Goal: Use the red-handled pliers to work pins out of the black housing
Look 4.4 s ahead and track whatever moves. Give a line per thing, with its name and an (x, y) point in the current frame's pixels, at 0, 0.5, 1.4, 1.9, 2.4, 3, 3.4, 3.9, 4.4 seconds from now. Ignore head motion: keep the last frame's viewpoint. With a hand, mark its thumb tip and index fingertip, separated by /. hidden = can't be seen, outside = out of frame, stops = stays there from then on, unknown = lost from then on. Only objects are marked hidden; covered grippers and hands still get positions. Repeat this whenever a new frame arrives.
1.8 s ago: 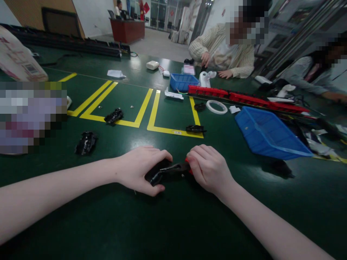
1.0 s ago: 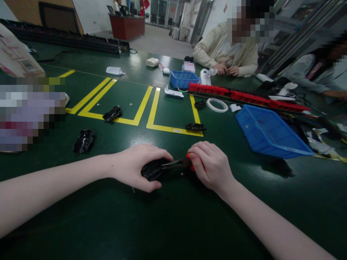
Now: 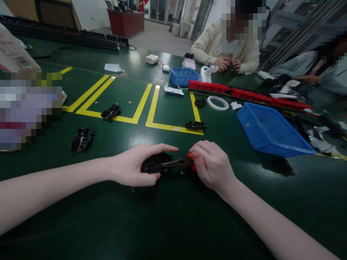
left hand: (159, 177)/(179, 152) (162, 173)/(181, 149) (166, 178)/(180, 154) (167, 178)/(174, 163) stops

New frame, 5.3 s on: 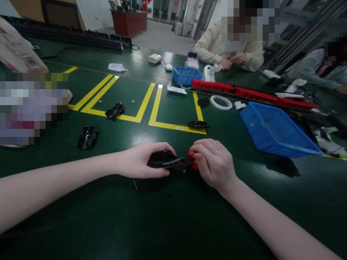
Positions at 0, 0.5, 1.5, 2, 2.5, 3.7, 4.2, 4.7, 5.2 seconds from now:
red-handled needle-nose pliers: (193, 160) (196, 158) (197, 156) (199, 156) (213, 151) (207, 170) (208, 170) (206, 171) (207, 173)
black plastic housing: (162, 160) (160, 157) (160, 148) (160, 148) (160, 144) (163, 160) (163, 157) (163, 158) (162, 162)
left hand: (171, 175)/(177, 160) (171, 174)/(176, 157) (167, 153)/(172, 149) (169, 154)/(172, 149) (168, 158)/(170, 134) (169, 170)/(181, 150) (168, 167)/(181, 146) (168, 169)/(181, 148) (167, 170)/(185, 155)
right hand: (195, 151)/(190, 154) (200, 149)/(194, 151) (196, 148)/(194, 148) (200, 167)/(202, 139) (214, 159)/(227, 145) (206, 180)/(212, 159) (206, 179)/(212, 159) (205, 180)/(211, 160) (208, 182)/(212, 162)

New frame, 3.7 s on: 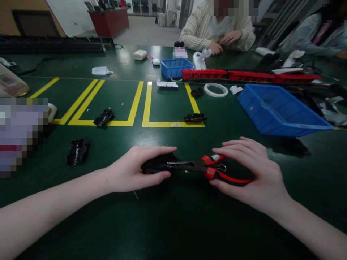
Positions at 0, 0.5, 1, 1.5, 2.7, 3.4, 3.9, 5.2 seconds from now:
left hand: (168, 174)/(178, 150) (166, 171)/(177, 146) (166, 173)/(177, 148) (165, 174)/(182, 155) (161, 174)/(175, 164) (165, 173)/(174, 161) (165, 171)/(179, 143) (167, 170)/(175, 152)
right hand: (210, 177)/(213, 154) (210, 177)/(213, 154) (208, 178)/(212, 155) (212, 180)/(213, 158) (212, 180)/(211, 160) (211, 176)/(208, 161) (212, 178)/(211, 161) (209, 176)/(208, 156)

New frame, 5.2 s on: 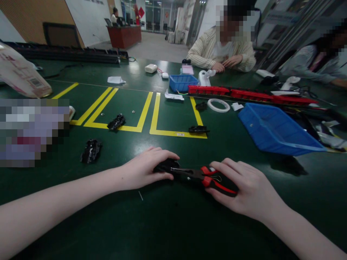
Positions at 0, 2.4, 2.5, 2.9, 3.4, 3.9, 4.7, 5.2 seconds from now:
right hand: (210, 185)/(210, 166) (204, 186)/(204, 169) (205, 187)/(204, 170) (205, 187)/(205, 169) (206, 187)/(206, 169) (208, 187)/(209, 169) (207, 187)/(206, 169) (207, 187)/(205, 167)

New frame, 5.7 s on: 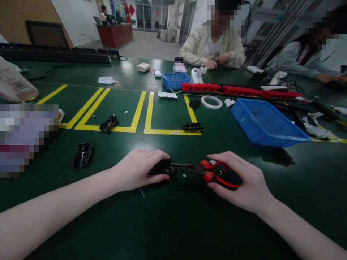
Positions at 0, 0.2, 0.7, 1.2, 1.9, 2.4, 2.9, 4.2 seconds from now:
red-handled needle-nose pliers: (208, 170) (209, 169) (211, 173) (209, 177) (209, 175) (214, 172) (180, 187) (166, 195)
black plastic housing: (162, 168) (163, 168) (163, 171) (164, 174) (163, 171) (162, 175) (160, 172) (160, 172)
left hand: (165, 177)/(168, 161) (165, 174)/(169, 159) (166, 177)/(175, 159) (167, 181)/(176, 164) (167, 180)/(174, 160) (178, 188)/(183, 162) (196, 203)/(200, 184) (183, 208)/(184, 206)
right hand: (209, 178)/(207, 157) (211, 177)/(210, 157) (217, 179)/(212, 156) (217, 185)/(211, 164) (217, 181)/(213, 159) (212, 179)/(218, 153) (186, 194)/(191, 165) (199, 204)/(180, 185)

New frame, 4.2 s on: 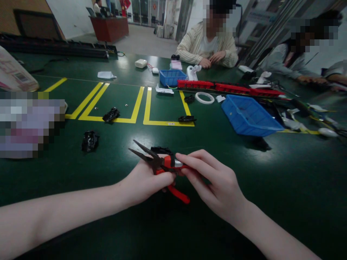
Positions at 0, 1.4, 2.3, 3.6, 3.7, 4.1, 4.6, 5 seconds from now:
red-handled needle-nose pliers: (165, 166) (167, 161) (197, 142) (193, 146) (193, 146) (192, 147) (185, 153) (182, 155)
black plastic housing: (160, 151) (160, 151) (160, 152) (157, 142) (155, 141) (157, 143) (159, 145) (164, 147)
left hand: (179, 175)/(179, 175) (183, 171)/(186, 166) (162, 160)/(165, 143) (155, 144)/(164, 136) (153, 140)/(163, 134) (154, 142)/(166, 140) (157, 148)/(162, 138) (159, 149)/(163, 149)
right hand: (190, 169)/(176, 156) (186, 180)/(186, 152) (207, 161)/(217, 132) unknown

